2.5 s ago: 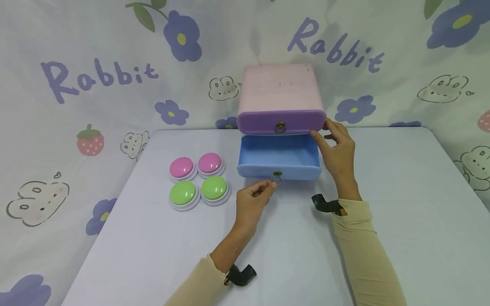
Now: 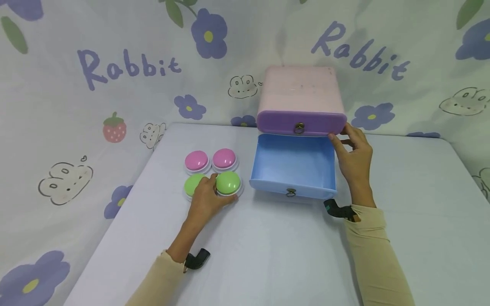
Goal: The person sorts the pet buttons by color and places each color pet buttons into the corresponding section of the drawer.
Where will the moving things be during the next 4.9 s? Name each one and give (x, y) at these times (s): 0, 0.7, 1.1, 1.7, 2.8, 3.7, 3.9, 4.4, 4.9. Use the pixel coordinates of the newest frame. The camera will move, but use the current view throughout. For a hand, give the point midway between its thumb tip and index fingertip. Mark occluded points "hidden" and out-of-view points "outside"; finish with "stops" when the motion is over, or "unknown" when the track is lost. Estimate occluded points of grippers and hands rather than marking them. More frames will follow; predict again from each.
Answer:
green pet button: (228, 184) (230, 174) (243, 159) (272, 159) (277, 170) stops
green pet button: (194, 185) (194, 185) (194, 185) (194, 185) (194, 185) (197, 184) (196, 184) (198, 184) (203, 177)
left hand: (219, 187) (220, 177) (234, 161) (263, 161) (208, 177) (186, 184) (186, 186) (187, 187) (193, 181)

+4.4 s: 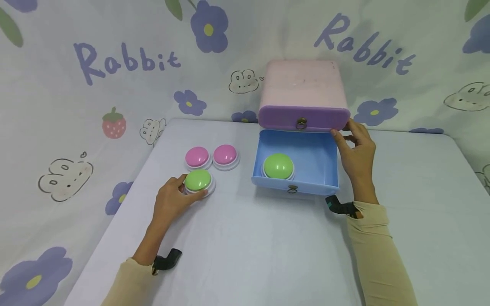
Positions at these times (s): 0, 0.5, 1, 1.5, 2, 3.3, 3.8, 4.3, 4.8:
green pet button: (199, 182) (205, 175) (229, 167) (263, 160) (297, 157) (320, 168) stops
left hand: (187, 185) (193, 179) (213, 170) (245, 165) (281, 162) (294, 167) (273, 185) (281, 198) (286, 193)

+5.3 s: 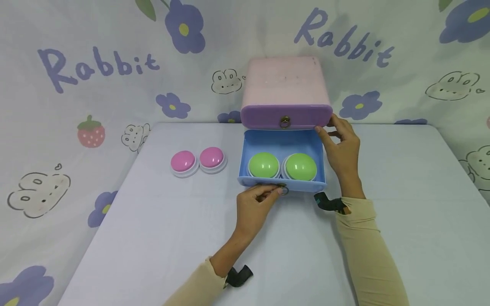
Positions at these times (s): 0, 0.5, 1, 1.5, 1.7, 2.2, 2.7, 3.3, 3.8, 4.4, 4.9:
blue drawer: (283, 162) (283, 158) (285, 154) (284, 150) (284, 149) (283, 146) (282, 145) (282, 142) stops
left hand: (273, 191) (274, 184) (277, 171) (275, 162) (275, 159) (274, 154) (274, 152) (274, 148) (275, 144) (247, 159) (269, 158)

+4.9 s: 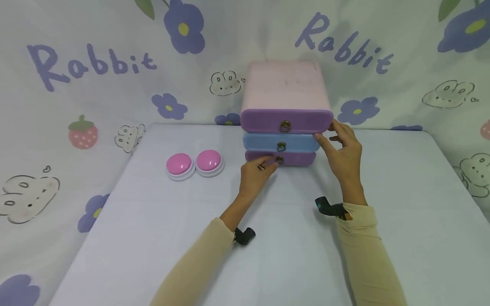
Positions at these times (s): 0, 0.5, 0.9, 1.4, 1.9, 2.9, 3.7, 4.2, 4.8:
purple drawer: (280, 159) (287, 157) (284, 156) (279, 156) (278, 159) (280, 166) (278, 172) (279, 175) (280, 181)
left hand: (268, 162) (271, 162) (269, 162) (269, 163) (269, 166) (269, 174) (269, 182) (268, 187) (268, 193)

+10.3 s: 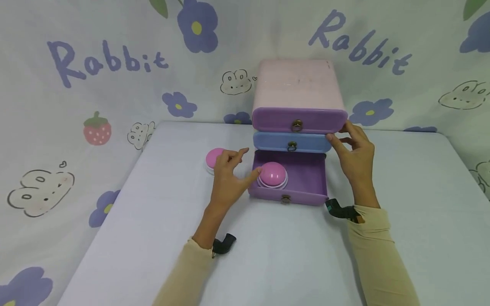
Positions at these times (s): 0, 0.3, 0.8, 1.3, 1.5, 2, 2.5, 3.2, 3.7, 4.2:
pink pet button: (215, 159) (215, 159) (215, 159) (214, 160) (215, 160) (215, 160) (214, 161) (212, 159) (216, 155) (241, 161)
left hand: (247, 161) (223, 156) (203, 157) (204, 161) (205, 162) (206, 162) (206, 164) (204, 160) (209, 157) (232, 161)

